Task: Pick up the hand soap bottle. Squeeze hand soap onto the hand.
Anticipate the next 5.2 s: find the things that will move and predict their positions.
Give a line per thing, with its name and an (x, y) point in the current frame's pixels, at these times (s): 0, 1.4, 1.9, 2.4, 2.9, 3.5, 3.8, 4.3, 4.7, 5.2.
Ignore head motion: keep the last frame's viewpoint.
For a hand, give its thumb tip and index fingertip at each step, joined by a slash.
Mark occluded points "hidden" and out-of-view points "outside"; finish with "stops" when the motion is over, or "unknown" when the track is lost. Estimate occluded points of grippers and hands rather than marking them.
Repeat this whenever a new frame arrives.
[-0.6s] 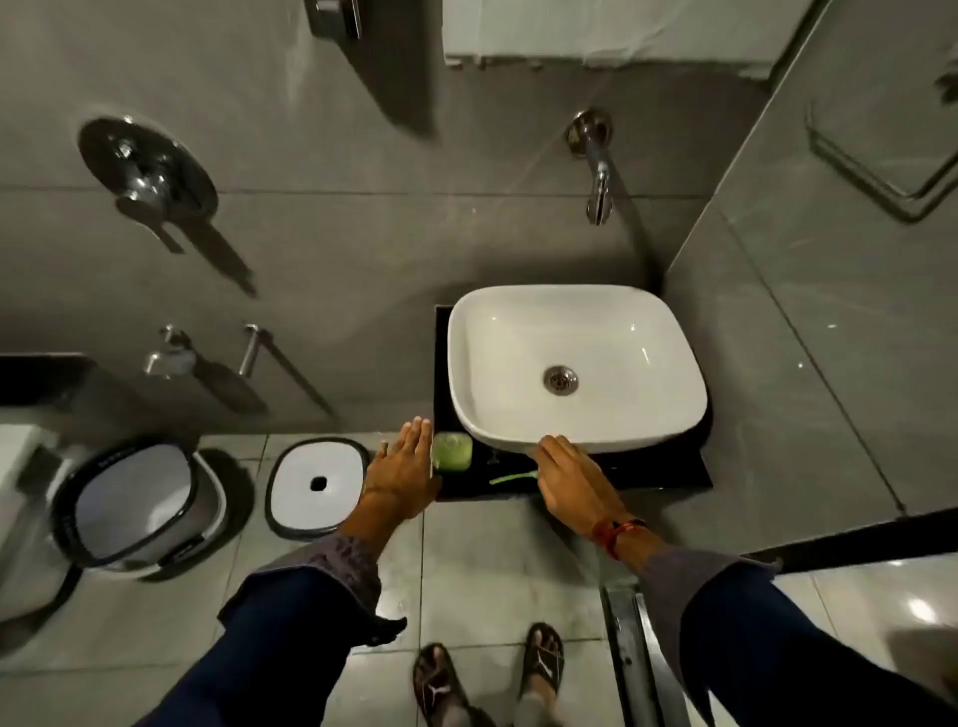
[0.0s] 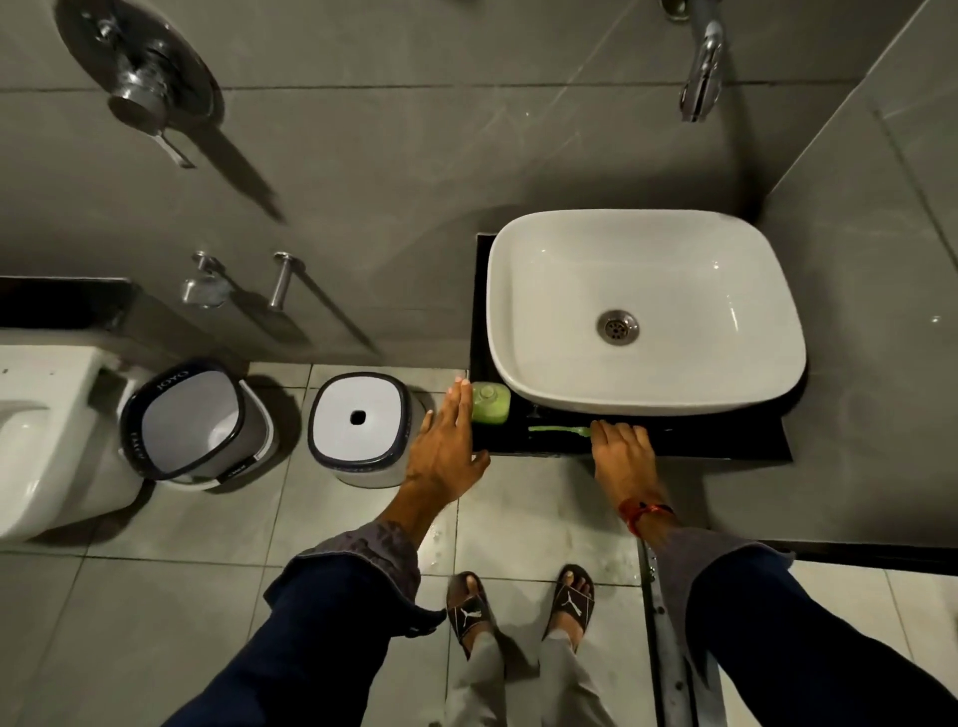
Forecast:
white soap pump with tube: (576, 430) (486, 391) stops
left hand: (487, 451)/(462, 383) (493, 432)/(469, 378) (494, 432)/(469, 379) (495, 438)/(469, 383) (499, 438)/(468, 381) stops
right hand: (612, 451)/(603, 425) (489, 396)/(478, 374) (477, 392)/(481, 371) (475, 394)/(493, 385) (467, 389)/(485, 363) (464, 377)/(495, 379) (468, 381)/(494, 381) (458, 383)/(496, 388) (455, 384)/(496, 382) (466, 387)/(493, 389)

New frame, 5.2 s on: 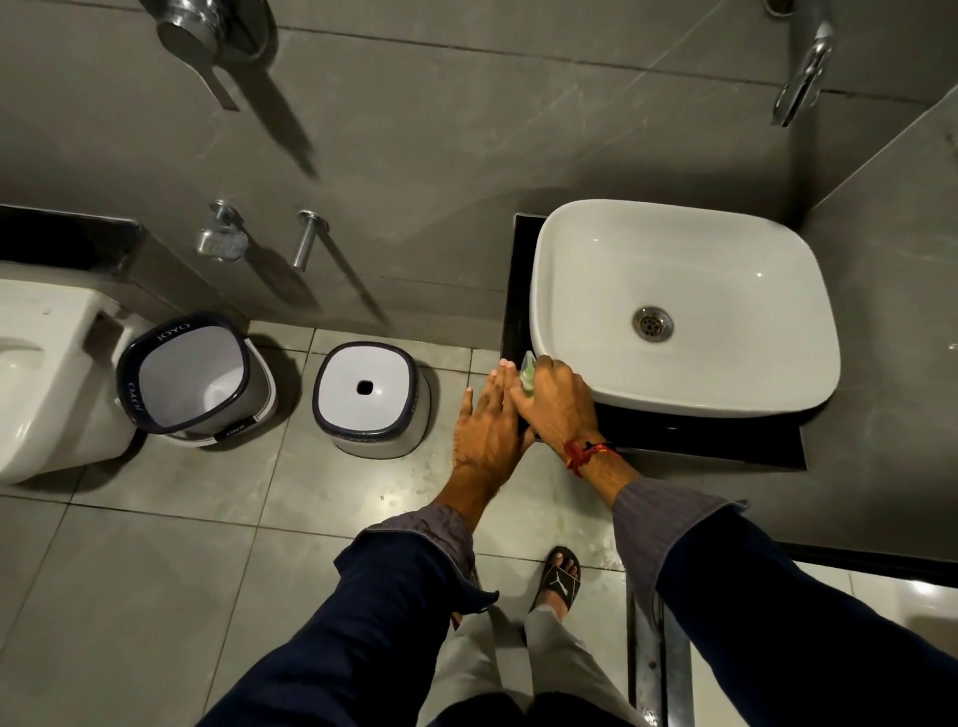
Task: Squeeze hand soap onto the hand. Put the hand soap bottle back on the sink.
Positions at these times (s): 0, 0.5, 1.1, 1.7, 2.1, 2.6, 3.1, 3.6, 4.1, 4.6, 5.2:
right hand: (513, 370)/(538, 375) (507, 371)/(543, 378) (513, 374)/(540, 398) (545, 392)/(558, 387) (523, 397)/(539, 397) (530, 391)/(525, 373) (510, 368)/(534, 382) (521, 373)/(535, 377) (516, 377)/(531, 372) (520, 369)/(537, 384) (540, 377)/(550, 377)

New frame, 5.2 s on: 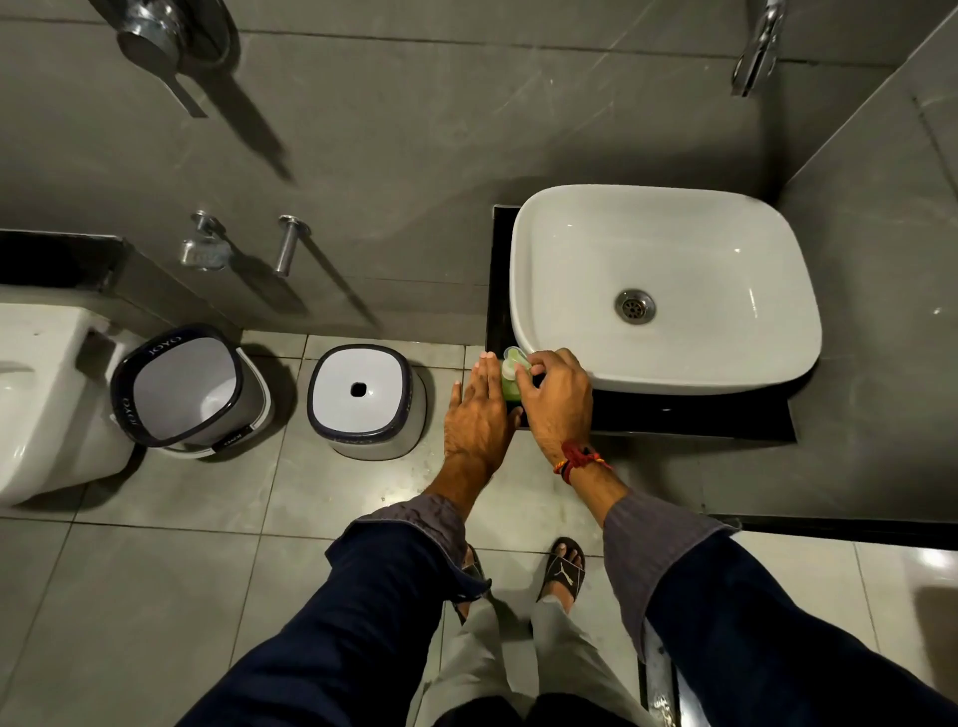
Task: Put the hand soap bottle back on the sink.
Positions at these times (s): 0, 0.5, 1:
left hand: (521, 406)/(488, 356) (517, 406)/(490, 356) (483, 398)/(488, 370)
right hand: (519, 362)/(529, 362) (506, 371)/(521, 383) (520, 382)/(511, 378)

